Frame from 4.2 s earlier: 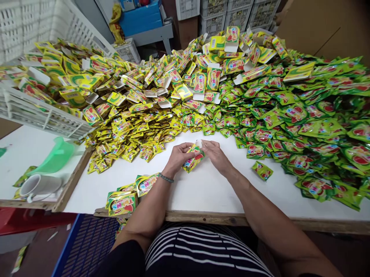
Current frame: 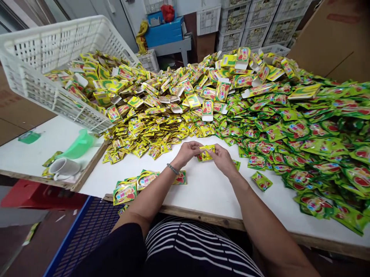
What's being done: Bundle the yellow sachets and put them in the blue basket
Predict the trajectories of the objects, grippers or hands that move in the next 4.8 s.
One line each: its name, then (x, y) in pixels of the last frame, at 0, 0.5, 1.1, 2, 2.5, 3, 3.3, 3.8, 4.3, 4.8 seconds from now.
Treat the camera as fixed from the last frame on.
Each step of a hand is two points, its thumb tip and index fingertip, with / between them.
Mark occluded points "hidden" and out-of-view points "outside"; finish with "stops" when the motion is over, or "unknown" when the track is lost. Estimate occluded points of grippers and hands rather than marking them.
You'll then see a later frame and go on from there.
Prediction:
small yellow-green printed box: hidden hidden (155, 104) (202, 156) (203, 157) (205, 158) (203, 158) stops
bunch of yellow and green sachets: (206, 153) (208, 154) (210, 151) (215, 149) (218, 148) (218, 146) (216, 146) (213, 147) (211, 148) hidden
left hand: (209, 152)/(203, 149) (201, 148)/(199, 147) (158, 110)/(154, 104) (206, 151)/(202, 151) (207, 153)/(203, 152) (211, 157)/(205, 153) (211, 159)/(206, 152) (207, 154)/(204, 150) stops

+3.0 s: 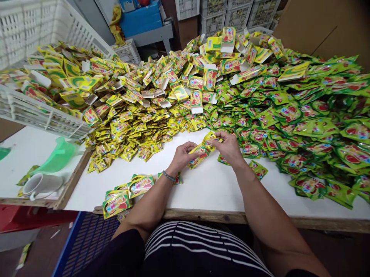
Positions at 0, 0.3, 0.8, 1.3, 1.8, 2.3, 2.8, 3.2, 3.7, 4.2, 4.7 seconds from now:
small yellow-green printed box: (198, 155) (197, 156) (195, 155) (194, 154) (195, 154) (195, 156) (191, 153) (192, 154) (192, 154) (187, 158) (173, 176)
stack of yellow-green printed boxes: (125, 195) (125, 195) (125, 195) (125, 195) (125, 195) (125, 195) (125, 195) (125, 195) (125, 195) (125, 195) (124, 212)
bunch of yellow and green sachets: (210, 141) (209, 141) (206, 142) (203, 143) hidden hidden hidden hidden hidden hidden hidden
left hand: (204, 154)/(198, 149) (205, 156)/(199, 148) (200, 151)/(196, 146) (201, 152)/(197, 146) (200, 152)/(197, 145) (202, 151)/(198, 146) (196, 147)/(192, 140) (197, 146)/(188, 140) (194, 145)/(188, 140) (184, 152)/(178, 140) (126, 211)/(124, 198)
right hand: (207, 139)/(210, 138) (205, 140)/(211, 140) (203, 143)/(208, 144) (203, 141)/(203, 146) (201, 141)/(200, 146) (201, 140)/(195, 140) (196, 145)/(195, 145) (196, 144)/(194, 143) (197, 146)/(192, 142) (200, 148)/(198, 138) (166, 188)/(173, 170)

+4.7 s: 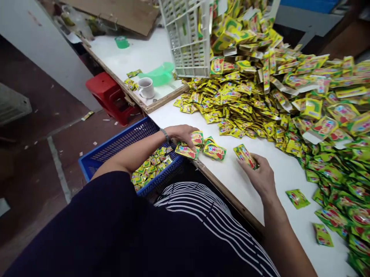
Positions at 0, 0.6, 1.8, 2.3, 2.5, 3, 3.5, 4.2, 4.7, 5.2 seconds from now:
small yellow-green printed box: (214, 152) (221, 151) (128, 132) hidden hidden hidden hidden hidden hidden hidden
small yellow-green printed box: (246, 158) (226, 147) (134, 129) hidden hidden hidden hidden hidden hidden hidden
stack of yellow-green printed boxes: (190, 145) (192, 148) (122, 134) hidden hidden hidden hidden hidden hidden hidden
bunch of yellow sachets: hidden hidden hidden hidden (242, 147) (238, 148) (241, 147) (259, 146) (303, 154) (291, 151)
single yellow sachet: hidden hidden hidden hidden hidden hidden hidden hidden (268, 153) (266, 138)
right hand: (236, 161)/(245, 153) (211, 156)/(223, 152) (129, 139)/(143, 115) (210, 129)/(211, 124) (223, 140)/(222, 136) (233, 151)/(239, 142) (239, 150)/(241, 144) (262, 141)/(257, 143) (309, 150)/(302, 153) (297, 147)/(288, 149)

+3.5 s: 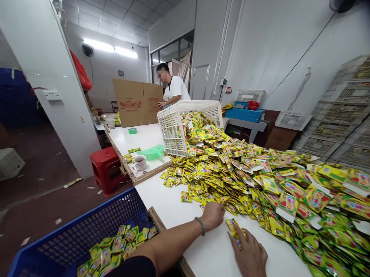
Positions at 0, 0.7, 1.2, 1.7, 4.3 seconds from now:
bunch of yellow sachets: (234, 230) (247, 229) (296, 243) (282, 238) (243, 229)
single yellow sachet: hidden hidden (264, 240) (251, 218) hidden
left hand: (222, 213)/(223, 215) (248, 215)/(246, 222) (258, 248)/(262, 236) (260, 225)/(256, 222) (247, 226)/(237, 223)
right hand: (233, 235)/(235, 226) (246, 223)/(245, 225) (297, 237)/(297, 242) (283, 233)/(280, 235) outside

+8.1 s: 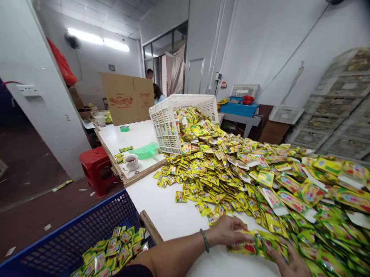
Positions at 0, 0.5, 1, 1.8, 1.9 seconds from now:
small yellow-green printed box: (243, 245) (253, 244) (252, 242) (250, 240) (252, 243)
left hand: (255, 242)/(249, 234) (264, 243)/(256, 234) unknown

